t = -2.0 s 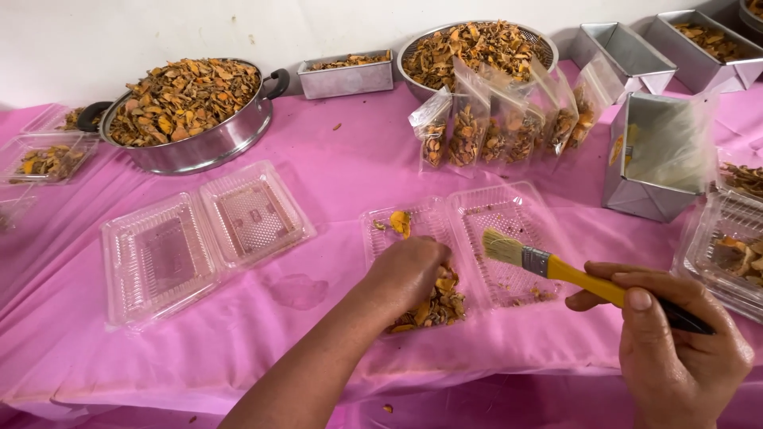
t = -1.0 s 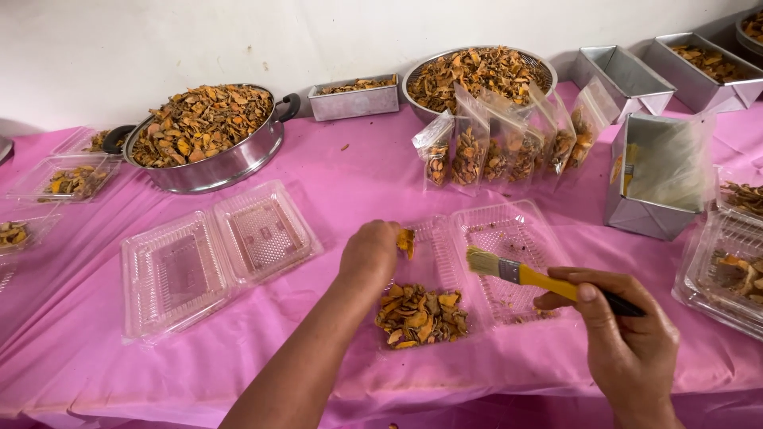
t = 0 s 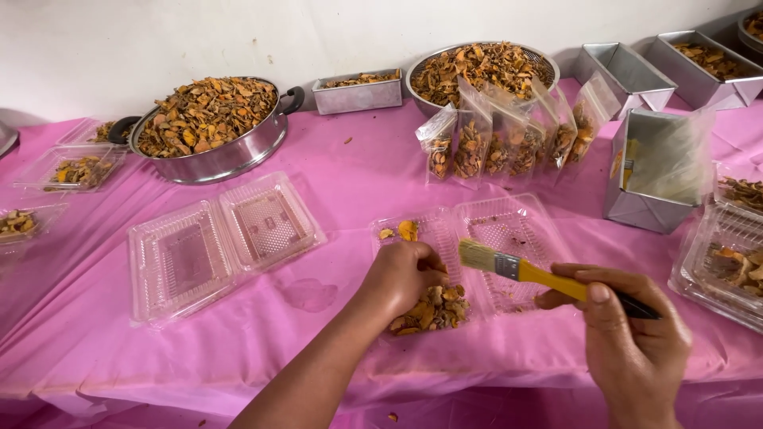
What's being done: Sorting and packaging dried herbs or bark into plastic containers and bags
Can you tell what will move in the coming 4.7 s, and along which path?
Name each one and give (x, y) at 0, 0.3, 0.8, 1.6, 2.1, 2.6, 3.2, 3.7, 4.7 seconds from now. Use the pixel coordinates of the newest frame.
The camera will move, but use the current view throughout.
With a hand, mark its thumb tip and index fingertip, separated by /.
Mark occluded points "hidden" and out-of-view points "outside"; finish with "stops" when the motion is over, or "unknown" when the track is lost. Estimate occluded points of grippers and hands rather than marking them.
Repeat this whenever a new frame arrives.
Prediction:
yellow-handled paintbrush: (548, 279) (525, 278) (532, 263) (562, 284) (552, 284) (510, 311) (569, 251) (586, 268) (561, 283)
small dried orange slice: hidden (436, 269) (415, 238) hidden hidden hidden hidden hidden hidden
small dried tan slice: hidden hidden hidden hidden hidden (431, 268) (449, 252) hidden hidden
left hand: (449, 279)/(445, 273) (434, 272)/(435, 266) (414, 241)/(418, 238) (414, 284)/(434, 294) (433, 290)/(435, 278) (430, 271)/(438, 260) (444, 253)/(446, 243) (388, 260)/(415, 258) (399, 285)/(414, 288)
right hand: (593, 292)/(575, 274) (550, 280)/(535, 271) (562, 263)/(548, 258) (598, 289)/(583, 277) (587, 291)/(570, 278) (543, 322)/(527, 314) (629, 258)/(615, 262) (652, 277)/(645, 277) (613, 288)/(596, 283)

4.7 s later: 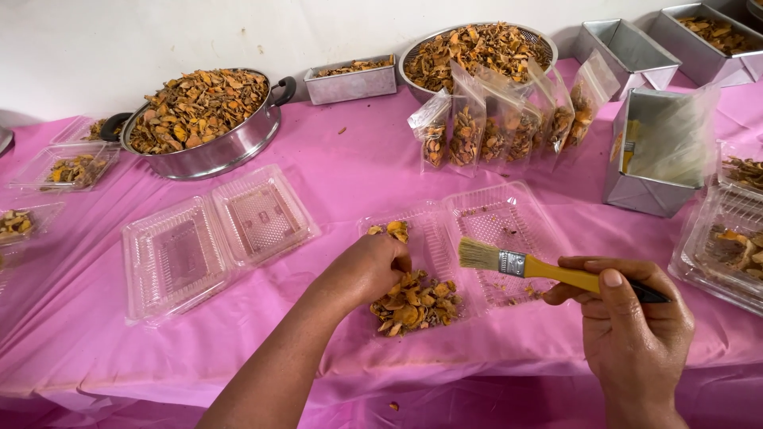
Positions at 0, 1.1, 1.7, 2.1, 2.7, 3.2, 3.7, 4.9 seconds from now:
yellow-handled paintbrush: (556, 273) (548, 262) (555, 274) (548, 277) (512, 285) (535, 273) (548, 286) (533, 276)
small dried orange slice: hidden hidden hidden hidden (419, 268) (414, 247) hidden hidden
left hand: (394, 277)/(409, 280) (391, 228)/(405, 233) (384, 293)/(430, 294) (402, 285)/(417, 280) (408, 256)/(410, 245) (406, 239)/(410, 227) (402, 298)/(431, 300) (390, 224)/(389, 224)
right hand: (609, 276)/(591, 272) (589, 271)/(577, 264) (600, 284)/(585, 275) (591, 289)/(577, 277) (565, 312)/(545, 292) (582, 285)/(569, 275) (601, 298)/(591, 289) (575, 282)/(564, 275)

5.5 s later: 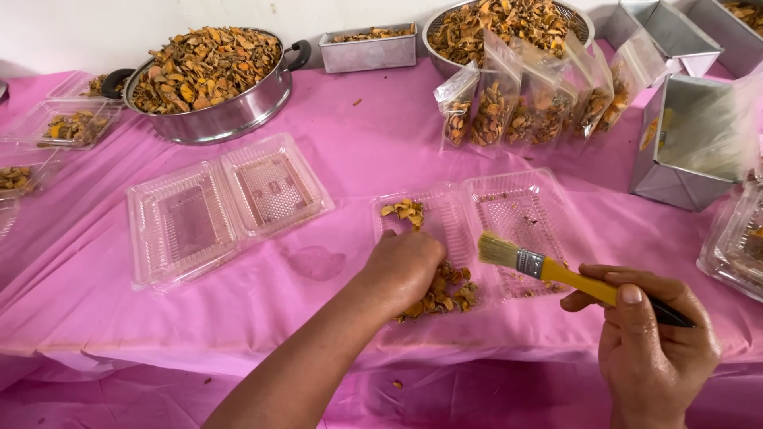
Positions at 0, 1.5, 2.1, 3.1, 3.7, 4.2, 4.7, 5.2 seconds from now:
yellow-handled paintbrush: (575, 280) (527, 301) (560, 277) (588, 288) (557, 261) (583, 266) (594, 277) (589, 279)
dried orange slice: hidden (432, 268) (419, 205) hidden hidden hidden hidden hidden
left hand: (439, 292)/(430, 289) (429, 260)/(439, 258) (413, 198)/(417, 197) (433, 265)/(455, 265) (451, 257)/(453, 252) (403, 228)/(421, 231) (462, 292)/(462, 310) (442, 290)/(452, 301)
right hand: (629, 292)/(617, 282) (566, 299)/(543, 298) (614, 279)/(588, 272) (647, 298)/(630, 289) (590, 273)/(577, 264) (633, 279)/(622, 270) (650, 294)/(630, 280) (646, 296)/(628, 282)

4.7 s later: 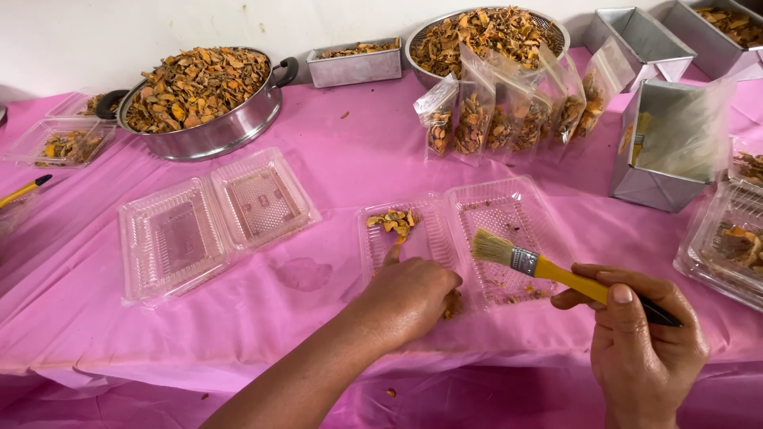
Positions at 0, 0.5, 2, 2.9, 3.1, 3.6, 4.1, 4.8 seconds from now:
yellow-handled paintbrush: (568, 278) (563, 281) (553, 283) (559, 290) (556, 291) (545, 297) (540, 294) (538, 269)
left hand: (444, 297)/(445, 314) (426, 295)/(436, 305) (387, 208)/(405, 210) (384, 282)/(402, 293) (380, 276)/(425, 279) (395, 294)/(416, 304) (418, 274)/(433, 264) (424, 251)/(427, 251)
right hand: (619, 293)/(601, 280) (616, 295)/(600, 282) (607, 287)/(587, 282) (619, 298)/(595, 290) (612, 299)/(589, 290) (598, 306)/(577, 293) (592, 305)/(571, 287) (578, 274)/(560, 263)

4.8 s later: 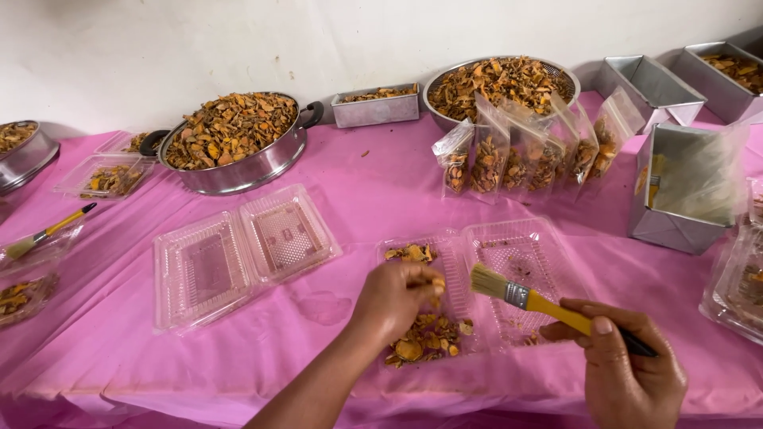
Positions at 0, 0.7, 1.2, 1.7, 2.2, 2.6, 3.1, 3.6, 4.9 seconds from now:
yellow-handled paintbrush: (557, 312) (587, 331) (588, 337) (582, 337) (554, 342) (539, 332) (566, 331) (571, 339) (520, 348)
small dried tan slice: hidden hidden hidden hidden hidden (446, 294) (431, 242) hidden hidden
left hand: (441, 290)/(444, 289) (429, 309)/(454, 307) (444, 351)/(450, 347) (444, 334)/(443, 340) (460, 326)/(463, 315) (448, 301)/(451, 301) (431, 241)/(433, 241) (387, 305)/(406, 313) (427, 353)/(438, 358)
right hand: (598, 320)/(579, 307) (637, 347)/(618, 329) (639, 354)/(617, 335) (633, 353)/(611, 339) (607, 357)/(584, 345) (585, 337)/(563, 330) (616, 340)/(595, 332) (625, 347)/(602, 339) (540, 373)/(530, 360)

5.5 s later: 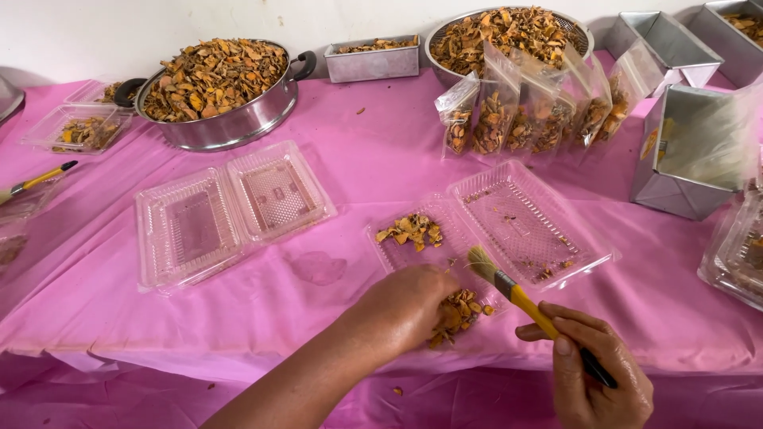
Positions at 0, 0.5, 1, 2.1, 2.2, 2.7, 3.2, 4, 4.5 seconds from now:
yellow-handled paintbrush: (533, 311) (536, 315) (558, 318) (591, 274) (589, 277) (581, 279) (581, 289) (537, 296) (537, 308)
round dried yellow slice: hidden hidden hidden (464, 273) (465, 276) (438, 240) (418, 215) stops
left hand: (436, 316)/(465, 299) (432, 324)/(437, 328) (452, 286)/(471, 279) (449, 271)/(453, 272) (447, 270)/(458, 270) (401, 220)/(412, 218) (427, 300)/(422, 295) (445, 279)/(447, 269) (449, 268)/(448, 252)
right hand: (559, 335)/(552, 320) (562, 339)/(555, 322) (602, 346)/(586, 330) (647, 282)/(636, 279) (656, 280)/(638, 287) (629, 285)/(612, 276) (632, 296)/(613, 285) (574, 298)/(552, 286) (586, 310)/(561, 298)

